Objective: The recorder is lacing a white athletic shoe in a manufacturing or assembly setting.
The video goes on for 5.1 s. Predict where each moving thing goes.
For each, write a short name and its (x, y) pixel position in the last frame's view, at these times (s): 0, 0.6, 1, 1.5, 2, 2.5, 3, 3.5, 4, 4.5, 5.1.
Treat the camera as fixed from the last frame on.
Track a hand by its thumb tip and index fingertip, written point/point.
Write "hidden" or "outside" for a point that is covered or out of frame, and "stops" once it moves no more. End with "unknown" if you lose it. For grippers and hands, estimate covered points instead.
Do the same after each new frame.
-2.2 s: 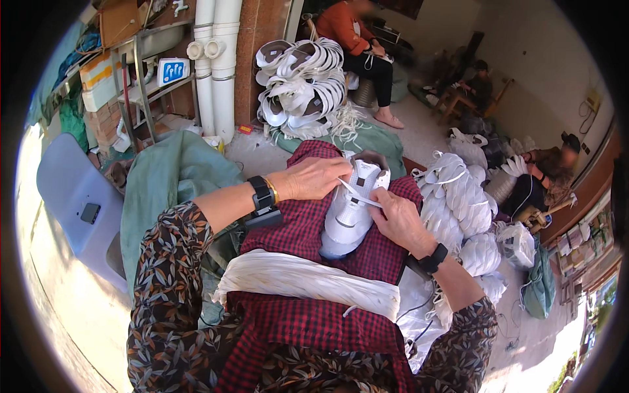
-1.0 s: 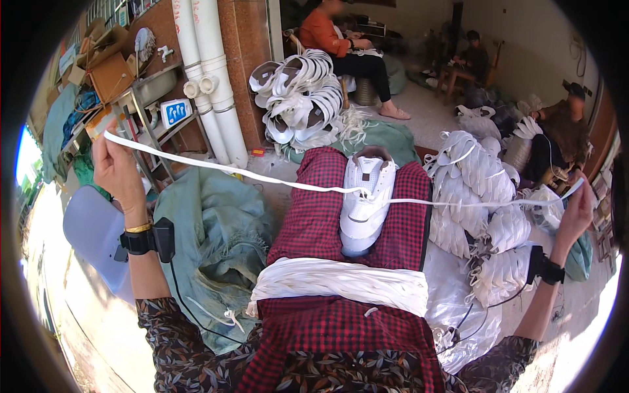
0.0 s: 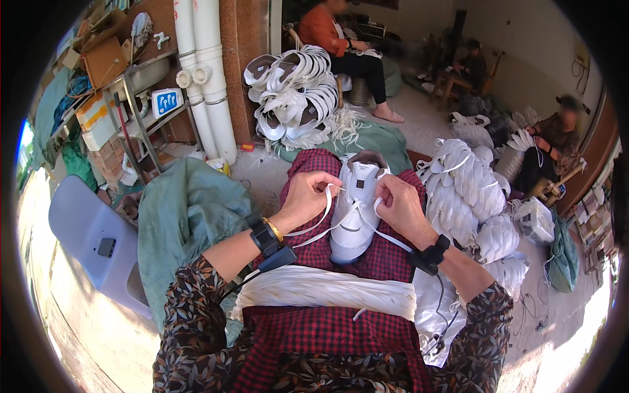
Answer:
white shoelace: (355, 206) (357, 210) (359, 207) (356, 207) (357, 206) (357, 204) (358, 191) (360, 195) (357, 197) (365, 195) (362, 200)
left hand: (338, 189)/(340, 186) (342, 192)/(343, 191) (340, 193)/(345, 185) (343, 192)/(335, 190) (383, 155)/(383, 162) (371, 156)/(376, 166) (290, 137)/(296, 136) (327, 191)/(329, 172) (345, 205)/(330, 193) (340, 203)/(342, 186) (339, 200)/(337, 189)
right hand: (381, 200)/(382, 194) (377, 202)/(373, 192) (384, 202)/(378, 196) (366, 187)/(375, 193) (389, 144)/(378, 158) (385, 163)/(381, 156) (434, 165)/(423, 163) (420, 180)/(417, 160) (374, 191)/(375, 188) (407, 194)/(408, 181) (384, 223)/(378, 212)

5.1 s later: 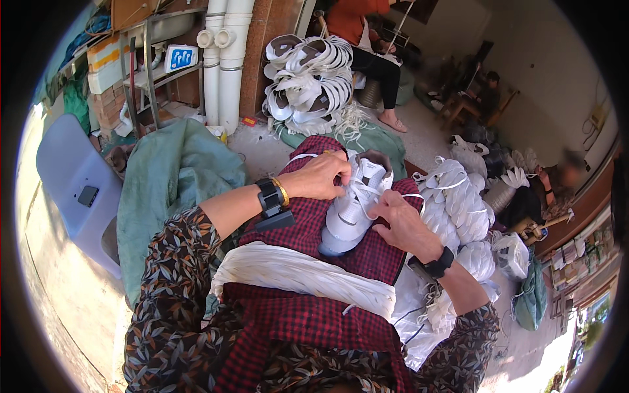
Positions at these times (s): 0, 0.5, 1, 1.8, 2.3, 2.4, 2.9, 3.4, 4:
white shoelace: (362, 196) (362, 190) (354, 184) (363, 185) (358, 183) (359, 184) (361, 186) stops
left hand: (338, 192)/(339, 181) (344, 181)/(341, 173) (302, 153)/(303, 147) (335, 175)/(345, 165) (322, 155)/(322, 146) (336, 172)/(344, 158) (313, 159)/(326, 156) (238, 110)/(245, 106) (185, 73)/(187, 67)
right hand: (378, 224)/(375, 212) (384, 199)/(391, 198) (380, 203)/(377, 189) (381, 194)/(375, 184) (385, 195)/(385, 189) (387, 195)/(388, 191) (411, 191)/(410, 188) (481, 198)/(479, 195) (535, 196)/(534, 193)

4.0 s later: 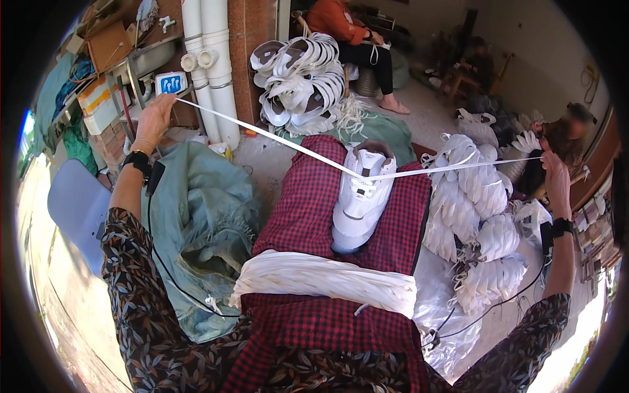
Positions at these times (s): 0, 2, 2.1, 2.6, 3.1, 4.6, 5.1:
white shoelace: (365, 178) (360, 179) (359, 179) (378, 193) (390, 198) (295, 110) (325, 109)
left hand: (172, 101)/(173, 95) (355, 223)/(361, 205) (354, 223)/(360, 205) (359, 223)/(364, 204) (358, 223)/(365, 204) unknown
right hand: (547, 158)/(546, 155) (375, 201)/(373, 195) (374, 204)/(373, 197) (425, 224)/(431, 217) (491, 233)/(486, 249) (373, 181)/(372, 179) (375, 178)/(371, 169)

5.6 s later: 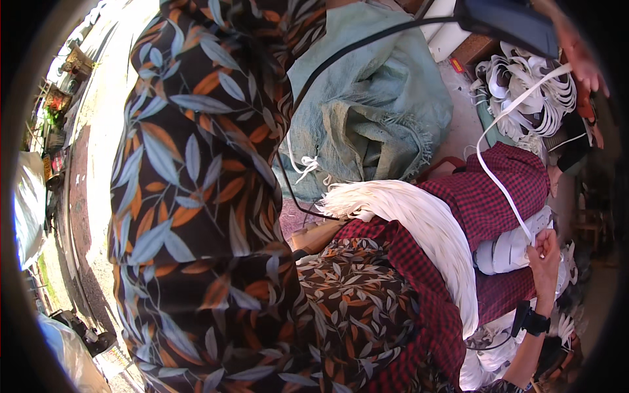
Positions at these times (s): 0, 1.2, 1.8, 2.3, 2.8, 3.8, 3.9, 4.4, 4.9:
white shoelace: (486, 167) (525, 239) (528, 240) (528, 250) (528, 253) (534, 249) (534, 249) (536, 271) (546, 314)
right hand: (531, 249)/(540, 242) (527, 242)/(533, 236) (532, 244)/(538, 238) (546, 364)/(547, 361) (543, 311)/(546, 307) (539, 272)/(540, 270) (540, 272)/(540, 270) (537, 321)/(542, 319) unknown

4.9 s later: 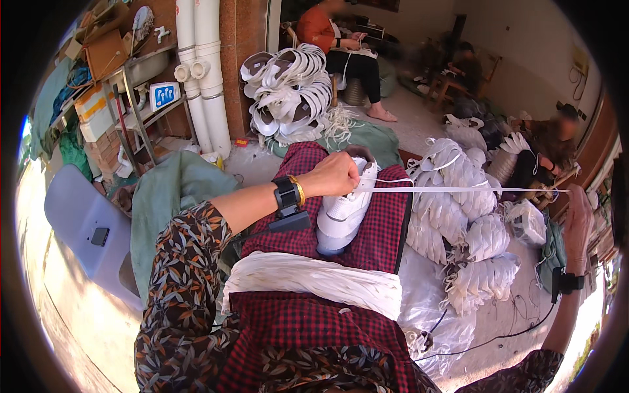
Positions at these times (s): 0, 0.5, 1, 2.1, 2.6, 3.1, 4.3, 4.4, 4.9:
white shoelace: (432, 190) (376, 217) (357, 195) (416, 200) (411, 237) (375, 221) (373, 201) (374, 202) (349, 184)
left hand: (353, 183)/(353, 182) (353, 187)/(349, 185) (353, 182)/(351, 183) (351, 187)/(354, 183) (351, 190)/(352, 185) (352, 191)/(355, 184) (353, 189)/(359, 188) (353, 190)/(357, 189) (257, 129)/(259, 128)
right hand: (574, 201)/(572, 188) (532, 216)/(532, 216) (368, 206)/(365, 197) (571, 236)/(570, 222) (554, 211)/(557, 203) (375, 191)/(377, 189) (366, 192)/(371, 179) (368, 192)/(370, 171) (367, 199)/(366, 178)

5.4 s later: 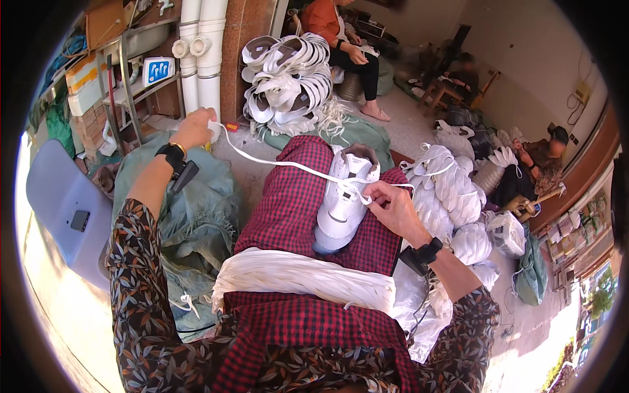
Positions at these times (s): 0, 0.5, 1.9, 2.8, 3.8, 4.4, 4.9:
white shoelace: (339, 181) (349, 184) (350, 183) (348, 182) (348, 190) stops
left hand: (208, 129)/(212, 121) (327, 169)/(325, 163) (330, 181)/(339, 169) (267, 146)/(275, 139) (184, 80)/(192, 69) (329, 171)/(335, 171) (328, 173)/(332, 171)
right hand: (371, 203)/(368, 194) (371, 196)/(370, 191) (378, 188)/(381, 185) (414, 191)/(417, 190) (482, 201)/(484, 196) (371, 184)/(374, 183) (371, 183)/(374, 183)

